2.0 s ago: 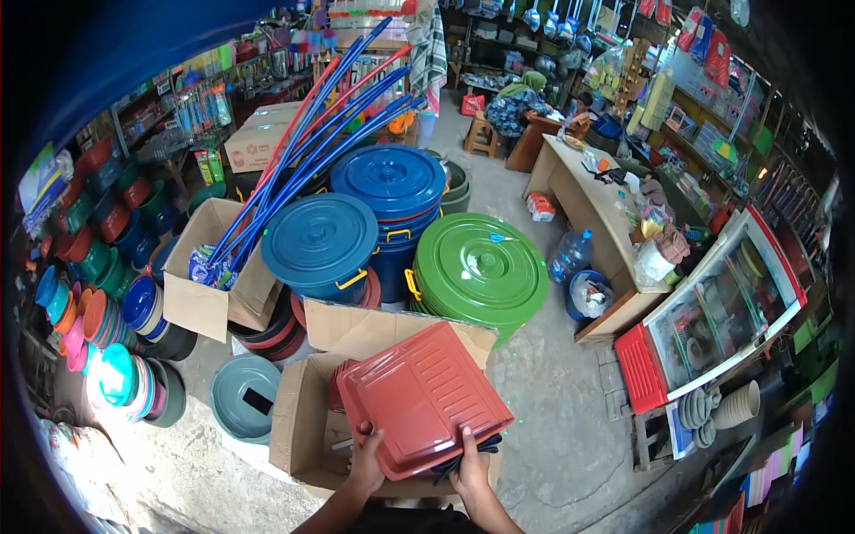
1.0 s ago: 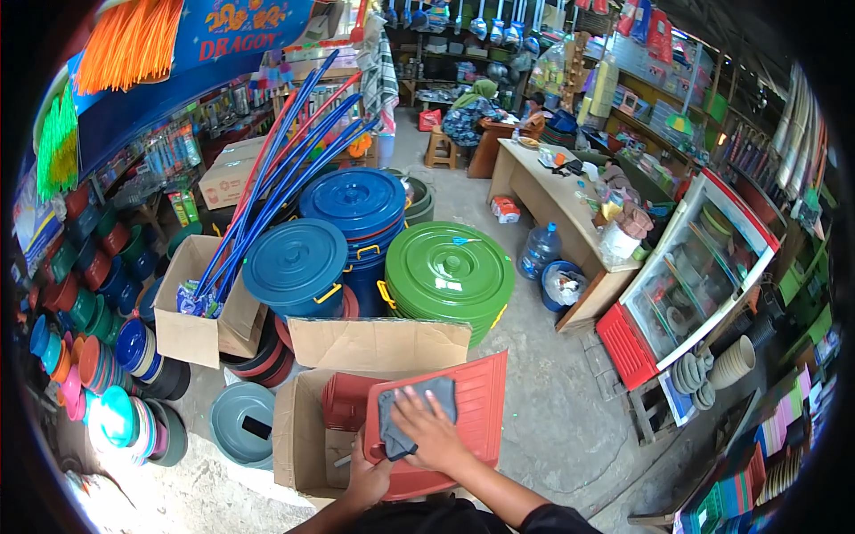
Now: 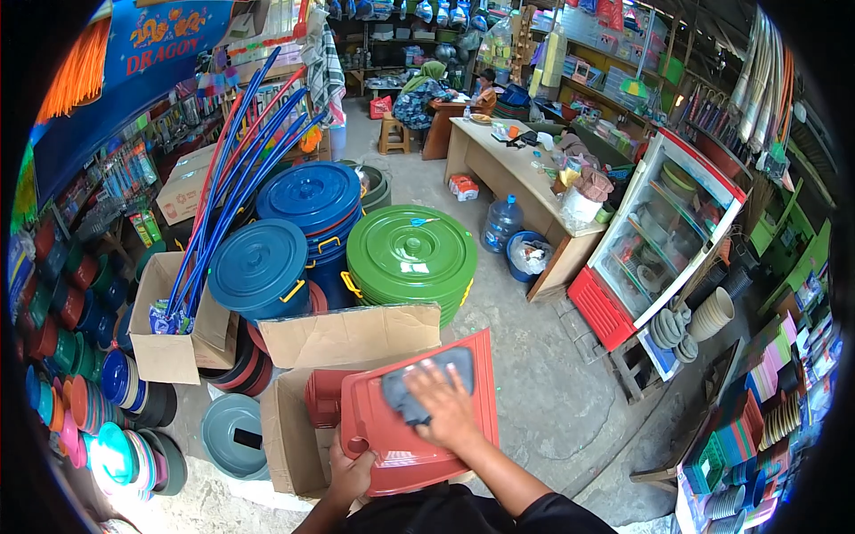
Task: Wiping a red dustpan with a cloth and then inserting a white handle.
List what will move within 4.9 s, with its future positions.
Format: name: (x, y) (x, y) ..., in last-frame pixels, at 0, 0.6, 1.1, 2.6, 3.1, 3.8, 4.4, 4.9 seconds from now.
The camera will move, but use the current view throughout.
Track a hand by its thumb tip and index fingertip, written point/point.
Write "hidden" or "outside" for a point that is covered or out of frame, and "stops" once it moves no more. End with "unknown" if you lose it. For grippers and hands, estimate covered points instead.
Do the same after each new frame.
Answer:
red dustpan: (419, 415) (422, 397) (406, 390) (353, 351) (342, 342) (366, 375) (373, 359) (376, 342)
grey cloth with blue lining: (427, 383) (397, 382) (390, 432) (461, 380) (446, 347) (431, 340) (451, 401) (364, 410)
left hand: (373, 451)/(355, 420) (368, 434)/(356, 404) (337, 401)/(342, 386) (285, 393)/(291, 373) (271, 397)/(283, 376) (301, 412)/(315, 389) (304, 397)/(314, 374) (311, 398)/(323, 383)
right hand: (419, 425)/(406, 378) (375, 423)/(367, 374) (397, 471)/(369, 447) (456, 409)/(460, 380) (448, 384)/(462, 333) (428, 378)/(425, 325) (440, 437)/(438, 400) (337, 436)/(336, 417)

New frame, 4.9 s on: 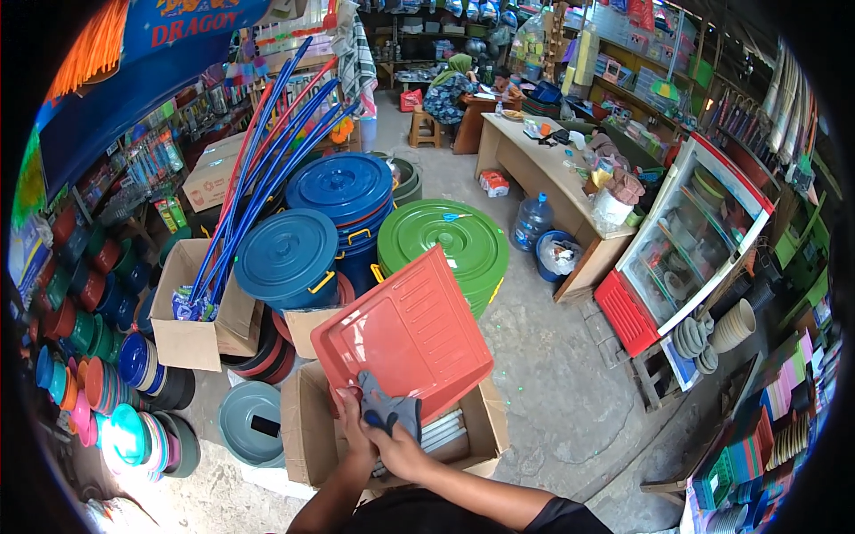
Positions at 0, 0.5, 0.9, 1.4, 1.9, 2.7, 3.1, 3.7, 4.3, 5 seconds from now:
red dustpan: (403, 339) (418, 361) (418, 376) (424, 379) (433, 396) (410, 373) (407, 387) (431, 422) (430, 396) (424, 402)
grey cloth with blue lining: (389, 407) (384, 382) (399, 356) (503, 314) (396, 358) (392, 447) (466, 415) (484, 394) (428, 399) (440, 383)
left hand: (335, 393)/(347, 378) (378, 399)/(357, 385) (364, 400)/(359, 385) (359, 397)/(369, 384) (368, 407)/(375, 389) (346, 393)/(364, 386) (343, 387)/(364, 386) (385, 434)/(377, 428) (367, 407)/(385, 412) (372, 403)/(398, 402)
right hand: (360, 433)/(359, 413) (398, 351)/(372, 354) (389, 394)/(374, 347) (483, 338)/(499, 301) (379, 400)/(371, 351) (426, 486)/(385, 459) (479, 441)/(460, 423) (502, 409)/(477, 390) (414, 442)/(410, 389) (428, 428)/(416, 377)

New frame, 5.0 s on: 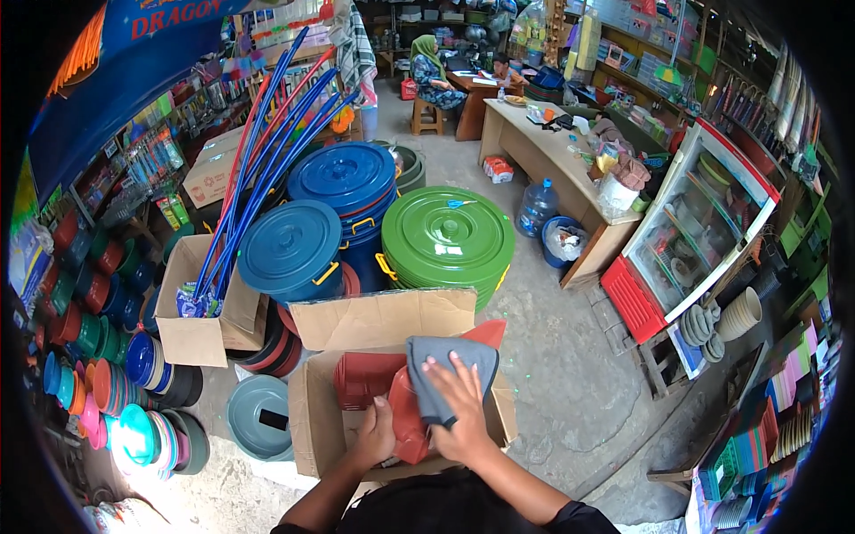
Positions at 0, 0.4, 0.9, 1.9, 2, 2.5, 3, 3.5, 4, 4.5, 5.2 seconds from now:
red dustpan: (434, 394) (429, 365) (439, 370) (418, 359) (419, 357) (415, 356) (415, 354) (418, 359) (424, 389) (396, 371) (424, 394)
grey cloth with blue lining: (450, 375) (426, 400) (458, 407) (449, 416) (452, 415) (439, 411) (436, 420) (470, 392) (471, 313) (497, 367) (476, 313)
left hand: (381, 396)/(408, 394) (367, 383)/(400, 372) (389, 387)/(423, 367) (379, 363)/(395, 359) (376, 364)/(391, 359) (368, 365)/(382, 363) (351, 364)/(372, 357) (345, 381)/(371, 372) (378, 410)/(377, 391) (332, 408)/(344, 389) (367, 420)/(369, 397)
right hand: (438, 421)/(426, 369) (397, 451)/(394, 407) (435, 451)/(435, 411) (437, 461)/(424, 423) (437, 462)/(425, 425) (428, 454)/(413, 412) (418, 461)/(404, 428) (449, 434)/(444, 382) (463, 331)/(476, 298) (473, 402)/(486, 359) (473, 330)/(483, 298)

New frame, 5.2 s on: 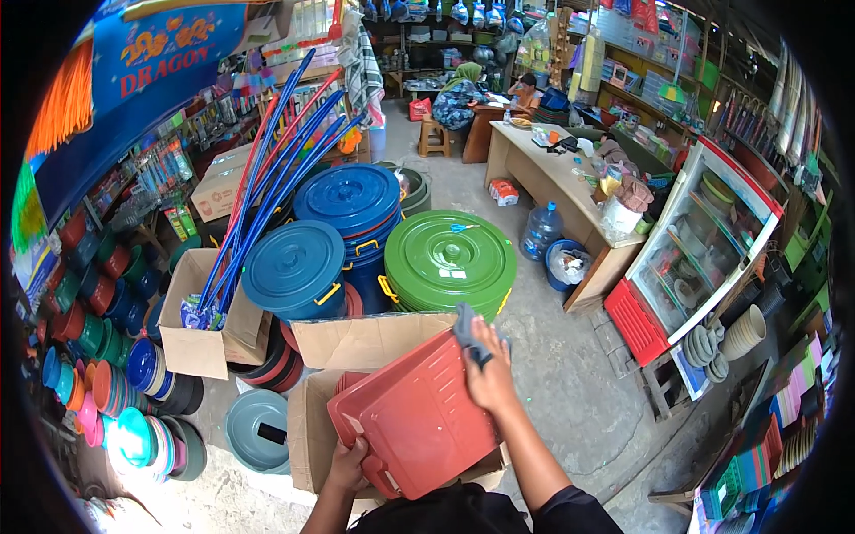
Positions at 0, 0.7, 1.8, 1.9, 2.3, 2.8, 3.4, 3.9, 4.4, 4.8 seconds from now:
red dustpan: (417, 415) (413, 415) (397, 440) (395, 444) (373, 483) (371, 489) (368, 489) (369, 476) (338, 423) (338, 386)
grey cloth with blue lining: (470, 336) (478, 432) (455, 473) (452, 476) (468, 470) (431, 453) (429, 447) (448, 456) (477, 467) (484, 480)
white dustpan handle: hidden hidden hidden hidden (400, 438) (400, 438) (411, 451) (482, 475) (467, 440) (466, 452)
left hand: (360, 438)/(363, 415) (420, 476)/(424, 465) (395, 481)/(388, 471) (392, 483)/(385, 475) (362, 500)/(344, 499) (360, 503)/(341, 504) (362, 511)/(346, 508) (367, 509)/(352, 500) (317, 463)/(308, 448) (317, 417)/(299, 393)
right hand: (467, 353)/(478, 322) (469, 416)/(457, 421) (445, 475)/(447, 465) (447, 474)/(449, 466) (469, 458)/(473, 459) (420, 451)/(424, 441) (411, 454)/(411, 451) (444, 474)/(449, 470) (461, 452)/(477, 447) (470, 470)/(480, 456)

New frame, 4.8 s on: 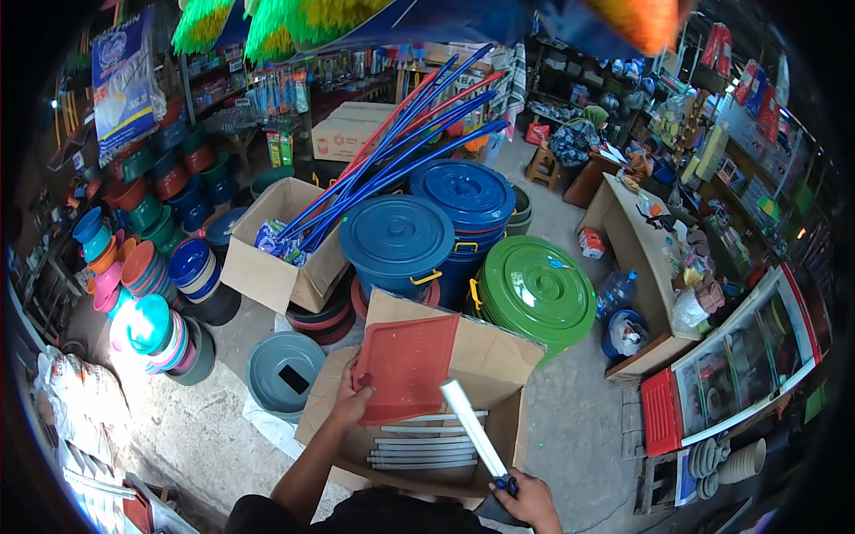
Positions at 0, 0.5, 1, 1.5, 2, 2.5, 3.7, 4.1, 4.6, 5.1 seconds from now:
red dustpan: (405, 367) (440, 366) (431, 368) (468, 404) (479, 406) (486, 401) (441, 365) (455, 370) (460, 393) (441, 378)
grey cloth with blue lining: (501, 501) (508, 501) (507, 510) (472, 491) (472, 490) (475, 478) (525, 424) (458, 428) (462, 453) (495, 411)
white dustpan handle: (497, 470) (496, 471) (484, 478) (465, 494) (468, 498) (473, 492) (480, 466) (483, 478) (490, 481) (552, 430)
left hand: (370, 389)/(362, 359) (425, 403)/(402, 361) (410, 414)/(399, 370) (429, 440)/(437, 394) (434, 442)/(447, 396) (442, 435)/(454, 390) (416, 408)/(409, 364) (420, 417)/(420, 375) (414, 437)/(437, 393) (429, 439)/(420, 393)
right hand: (495, 487)/(506, 478) (501, 495)/(510, 471) (486, 500)/(497, 488) (456, 456)/(441, 463) (456, 454)/(445, 462) (459, 439)/(450, 449) (541, 401)/(539, 410) (436, 443)/(443, 410) (446, 450)/(439, 426) (460, 402)/(463, 387)

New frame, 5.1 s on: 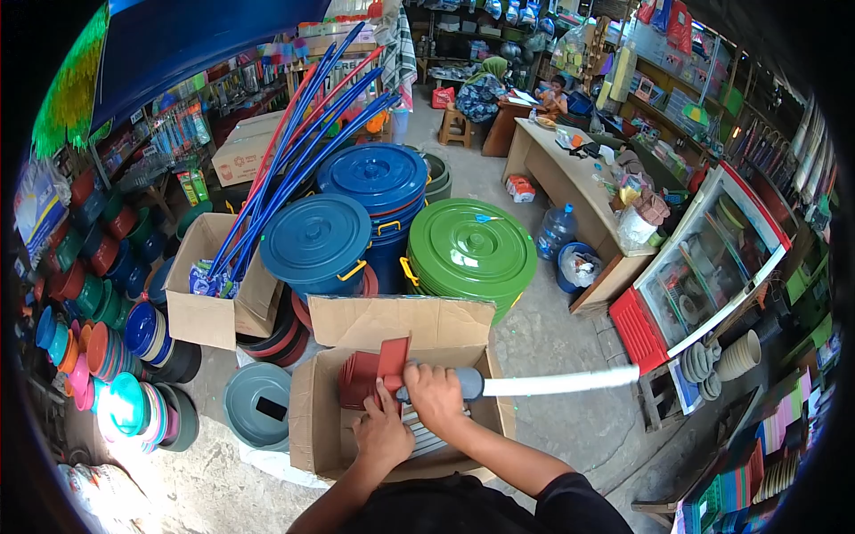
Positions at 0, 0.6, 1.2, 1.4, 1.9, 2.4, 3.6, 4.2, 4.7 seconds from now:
red dustpan: (391, 366) (397, 375) (406, 375) (408, 373) (397, 365) (351, 362) (345, 470) outside outside
grey cloth with blue lining: (457, 383) (433, 409) (445, 424) (467, 429) (424, 418) (503, 452) (549, 401) (443, 421) (316, 463)
white dustpan handle: (521, 386) (481, 438) (427, 401) (491, 445) (511, 446) (449, 432) (446, 448) (381, 515) outside
left hand: (401, 430)/(376, 387) (377, 429)/(373, 381) (381, 424)/(380, 377) (381, 426)/(383, 379) (395, 419)/(395, 378) (347, 391)/(342, 359) (342, 484)/(307, 472) outside outside
right hand: (418, 385)/(416, 368) (411, 416)/(425, 374) (446, 430)/(451, 393) (457, 428)/(453, 400) (424, 434)/(430, 414) (482, 460)/(485, 452) (556, 376)/(549, 383) (434, 435)/(433, 406) (302, 472)/(306, 438)

